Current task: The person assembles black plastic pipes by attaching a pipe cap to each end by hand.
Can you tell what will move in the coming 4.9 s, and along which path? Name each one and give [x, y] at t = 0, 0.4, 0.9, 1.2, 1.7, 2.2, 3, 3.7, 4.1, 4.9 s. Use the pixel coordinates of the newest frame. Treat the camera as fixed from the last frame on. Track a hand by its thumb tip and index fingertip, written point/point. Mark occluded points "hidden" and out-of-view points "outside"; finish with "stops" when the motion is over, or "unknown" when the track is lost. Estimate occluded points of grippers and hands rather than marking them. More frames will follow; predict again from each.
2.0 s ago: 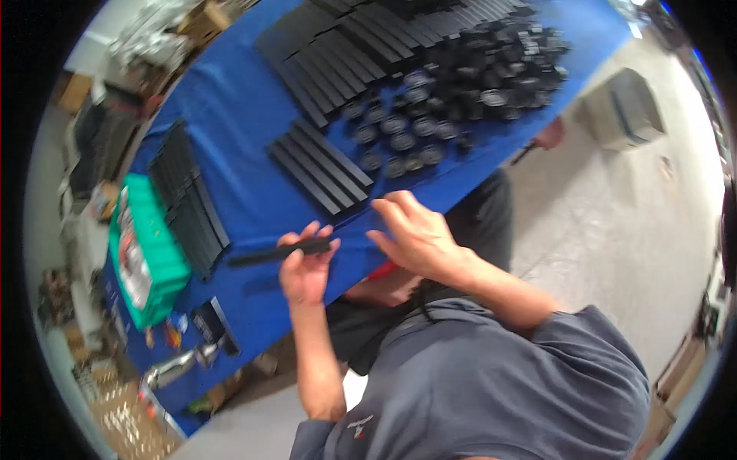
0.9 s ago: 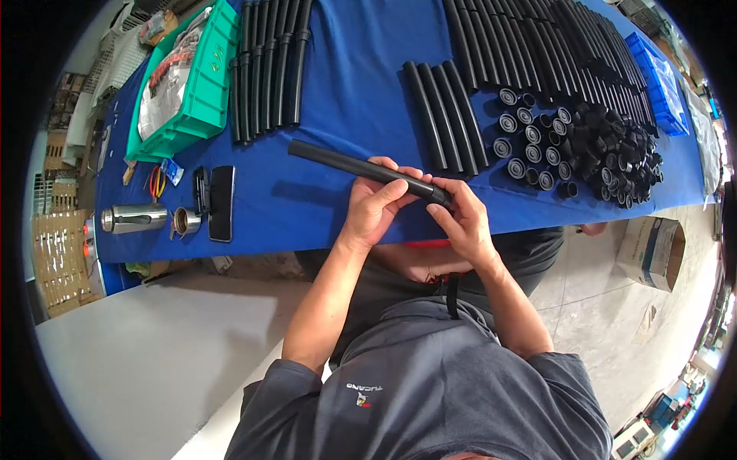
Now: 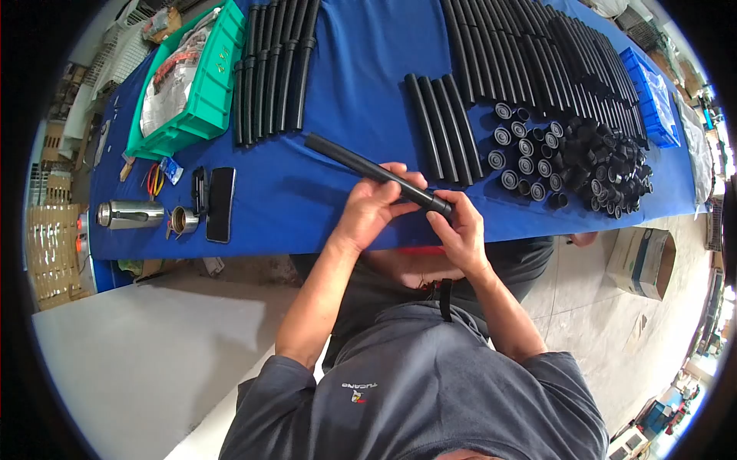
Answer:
black plastic pipe: [375, 171] [383, 187] [380, 190] [382, 188] [380, 188] [375, 186] [373, 185] [379, 187] [382, 186] [374, 185]
black pipe cap: [443, 208] [451, 215] [452, 217] [454, 214] [453, 214] [444, 218] [441, 223] [444, 219] [444, 216] [435, 219]
left hand: [393, 183]/[400, 166] [365, 179]/[364, 166] [358, 184]/[359, 164] [365, 185]/[363, 169] [362, 183]/[359, 169] [366, 183]/[365, 169] [369, 184]/[369, 168] [372, 185]/[371, 169] [374, 185]/[375, 169] [369, 180]/[375, 167]
right hand: [431, 216]/[438, 196] [429, 218]/[436, 199] [424, 223]/[428, 204] [430, 218]/[435, 205] [429, 215]/[434, 202] [419, 222]/[425, 204] [421, 223]/[428, 203] [419, 225]/[422, 211] [423, 221]/[429, 201] [419, 222]/[427, 200]

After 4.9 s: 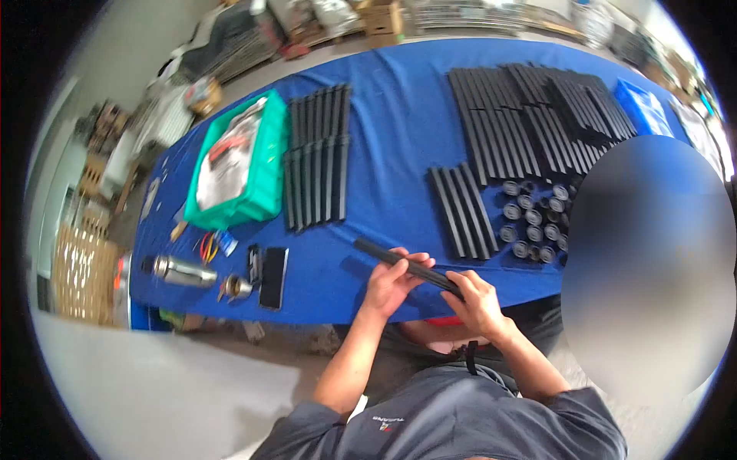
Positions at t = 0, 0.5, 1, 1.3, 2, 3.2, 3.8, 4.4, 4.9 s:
black plastic pipe: [407, 266] [412, 268] [410, 266] [414, 266] [398, 266] [284, 191] stops
black pipe cap: [457, 290] [466, 292] [465, 287] [470, 286] [457, 260] [284, 152] stops
left hand: [403, 262]/[407, 251] [402, 261]/[407, 253] [403, 262]/[405, 252] [394, 260]/[399, 247] [399, 279]/[397, 263] [291, 183]/[284, 190] [295, 183]/[284, 191] [349, 192]/[344, 172] [357, 189]/[349, 168]
right hand: [444, 294]/[450, 275] [447, 293]/[447, 286] [448, 290]/[448, 280] [452, 287]/[450, 278] [462, 289]/[459, 257] [460, 281]/[457, 269] unknown

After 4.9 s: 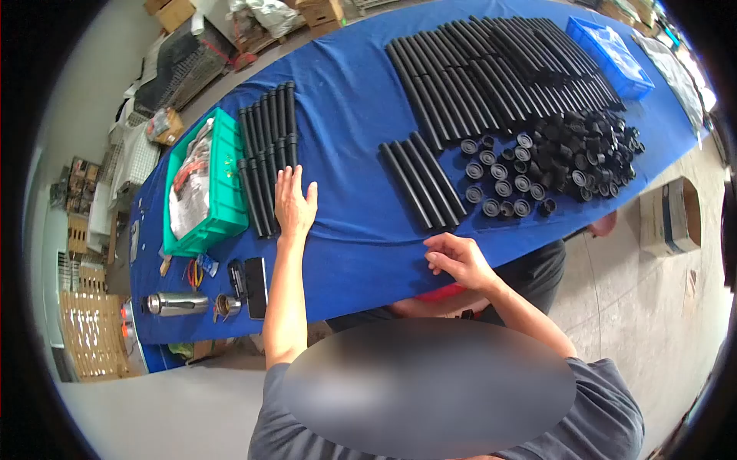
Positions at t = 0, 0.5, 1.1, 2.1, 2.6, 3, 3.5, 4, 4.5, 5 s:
black plastic pipe: [405, 185] [397, 191] [377, 201] [377, 202] [369, 240] [383, 265] [391, 269] [391, 268] [369, 263] [380, 261]
black pipe cap: [473, 194] [473, 194] [472, 195] [472, 233] stops
left hand: [312, 184]/[299, 165] [399, 198]/[388, 180] [383, 198]/[374, 183] [382, 197]/[375, 182] [368, 228]/[362, 228] [386, 271]/[367, 251] [389, 283]/[384, 270] [387, 283]/[384, 262] [356, 256]/[363, 256] [389, 263]/[380, 245]
right hand: [430, 256]/[425, 245] [430, 259]/[426, 248] [474, 205]/[472, 184] [470, 246]/[482, 217] [407, 271]/[398, 236] [415, 273]/[408, 249] [421, 273]/[412, 247] [421, 274]/[413, 251] [414, 280]/[405, 252] [418, 270]/[409, 249]

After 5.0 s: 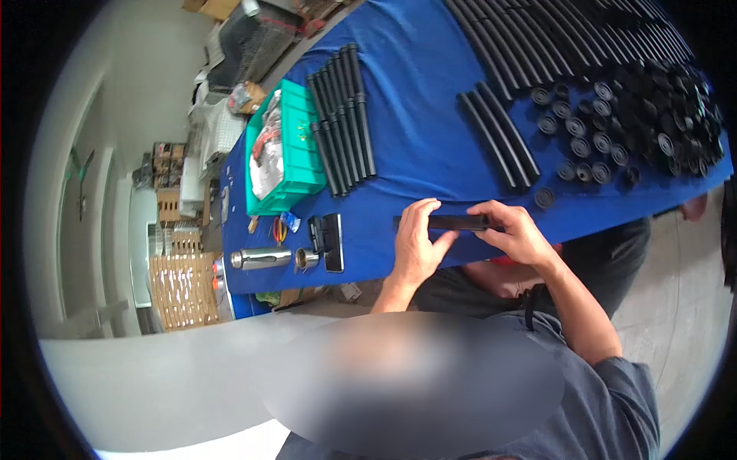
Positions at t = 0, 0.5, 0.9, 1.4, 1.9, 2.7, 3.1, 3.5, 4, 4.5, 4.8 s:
black plastic pipe: [442, 222] [452, 226] [448, 221] [420, 194] [416, 198] [424, 194] [426, 192] [426, 190] [422, 191] [418, 212] [418, 210]
black pipe cap: [544, 199] [544, 199] [544, 199] [544, 199] [539, 201] [494, 208] [496, 209] [494, 206] [487, 204] [483, 220] [483, 218]
left hand: [451, 225]/[439, 206] [452, 233]/[450, 216] [439, 233]/[466, 225] [437, 194]/[440, 179] [447, 202]/[448, 187] [448, 199]/[452, 187] [452, 198]/[457, 188] [451, 197]/[456, 187] [445, 195]/[449, 184] [407, 210]/[410, 200] [407, 210]/[412, 199]
right hand: [479, 235]/[471, 211] [480, 237]/[472, 211] [477, 234]/[475, 216] [483, 253]/[488, 245] [538, 214]/[536, 186] [485, 219]/[486, 198] [485, 221]/[488, 199] [484, 218]/[485, 198] [476, 214]/[476, 195] [462, 232]/[465, 212] [462, 228]/[466, 209]

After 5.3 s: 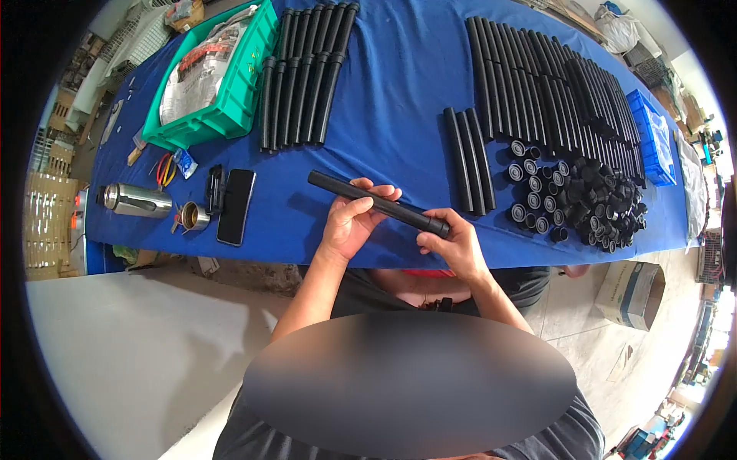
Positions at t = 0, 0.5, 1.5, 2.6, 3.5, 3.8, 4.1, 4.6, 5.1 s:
black plastic pipe: [377, 202] [379, 203] [382, 203] [382, 204] [387, 205] [390, 206] [391, 208] [387, 209] [384, 203]
right hand: [419, 238]/[423, 217] [423, 231]/[426, 219] [418, 241]/[422, 222] [416, 241]/[419, 224] [420, 242]/[428, 224] [425, 243]/[427, 227] [423, 249]/[426, 234] [421, 242]/[423, 225] [421, 244]/[430, 220]

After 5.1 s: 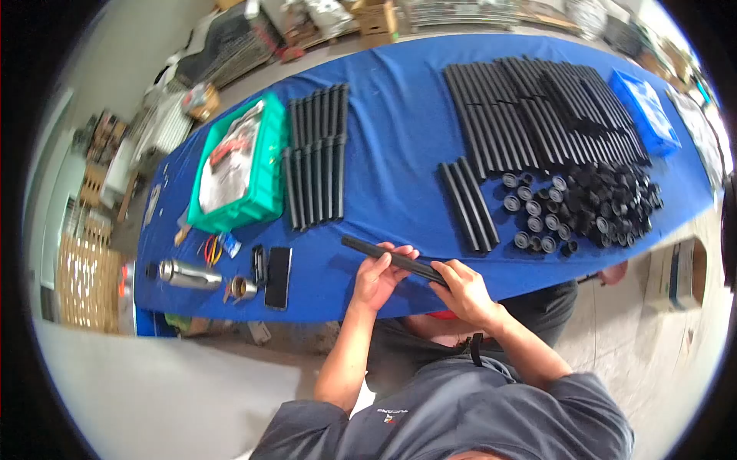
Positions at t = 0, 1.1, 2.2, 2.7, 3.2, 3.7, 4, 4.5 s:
black plastic pipe: [395, 259] [390, 259] [390, 267] [305, 154] [292, 119] stops
black pipe cap: [443, 278] [439, 282] [445, 277] [321, 115] [294, 98] stops
left hand: [386, 256]/[392, 245] [383, 254]/[389, 247] [384, 279]/[393, 256] [306, 177]/[295, 156] [308, 114]/[297, 115] [306, 117]/[299, 118] [305, 119]/[297, 119] [307, 116]/[293, 116]
right hand: [433, 288]/[436, 266] [432, 282]/[431, 274] [431, 283]/[430, 265] [368, 292]/[362, 274] [366, 270]/[363, 261] stops

